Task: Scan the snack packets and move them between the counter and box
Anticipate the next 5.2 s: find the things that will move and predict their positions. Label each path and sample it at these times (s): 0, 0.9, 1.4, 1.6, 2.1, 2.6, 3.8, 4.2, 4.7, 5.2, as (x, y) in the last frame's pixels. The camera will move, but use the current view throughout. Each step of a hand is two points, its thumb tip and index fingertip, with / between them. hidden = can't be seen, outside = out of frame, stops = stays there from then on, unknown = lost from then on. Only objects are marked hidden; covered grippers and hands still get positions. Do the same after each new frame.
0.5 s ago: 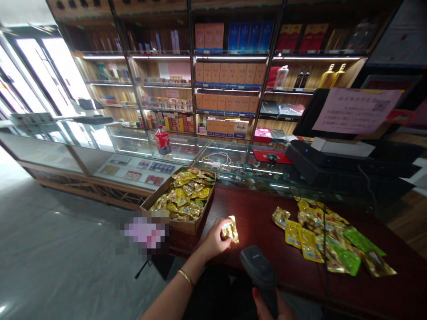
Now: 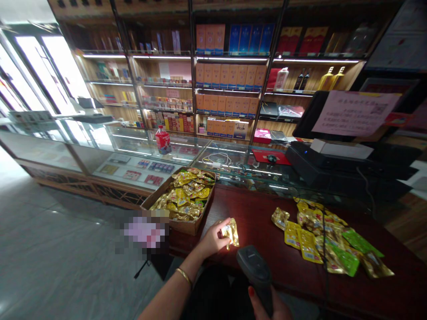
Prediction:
black handheld barcode scanner: hidden (279, 254) (287, 256) (285, 255) (280, 253) (276, 249) (265, 280) (260, 272) (288, 252) (287, 251)
gold foil snack packet: (231, 232) (268, 224) (299, 222) hidden hidden hidden hidden hidden hidden hidden
yellow snack packet: hidden hidden hidden hidden hidden (202, 197) hidden (230, 226) (271, 217) hidden
left hand: (229, 242)/(231, 219) (270, 234)/(271, 220) (309, 233)/(307, 219) (283, 219)/(278, 200) (185, 198)/(179, 188) (204, 197)/(199, 187) unknown

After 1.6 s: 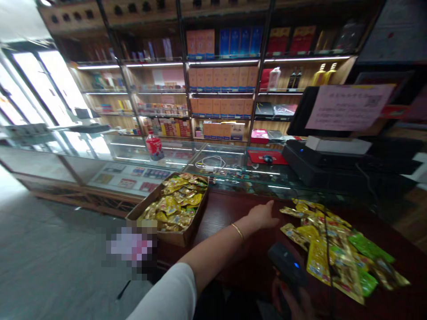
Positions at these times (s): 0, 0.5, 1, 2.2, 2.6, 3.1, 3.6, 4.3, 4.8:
black handheld barcode scanner: (281, 266) (276, 264) (272, 260) (260, 299) (254, 289) (285, 262) (284, 261) (282, 260) (276, 262)
yellow snack packet: hidden hidden (190, 206) hidden (223, 236) (266, 222) hidden hidden hidden
gold foil snack packet: hidden hidden hidden hidden hidden hidden hidden (204, 198) (222, 238)
left hand: (279, 225)/(273, 204) (175, 207)/(168, 196) (192, 206)/(187, 195) unknown

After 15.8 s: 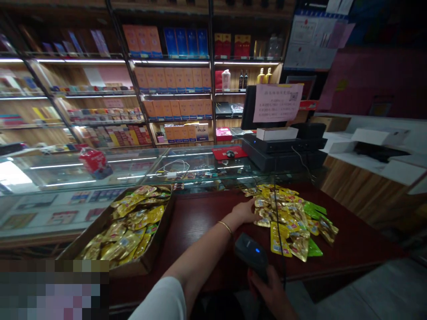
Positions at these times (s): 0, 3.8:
left hand: (260, 221)/(256, 201) (193, 249)/(194, 238)

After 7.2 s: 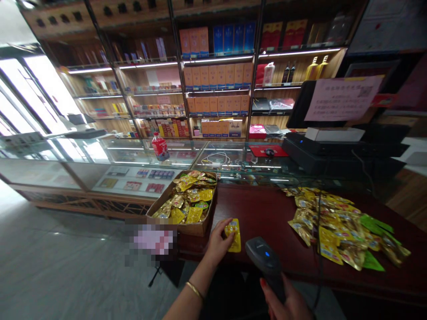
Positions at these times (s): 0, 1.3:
black handheld barcode scanner: (265, 261) (255, 253)
right hand: (264, 275)/(262, 276) (250, 265)/(249, 268)

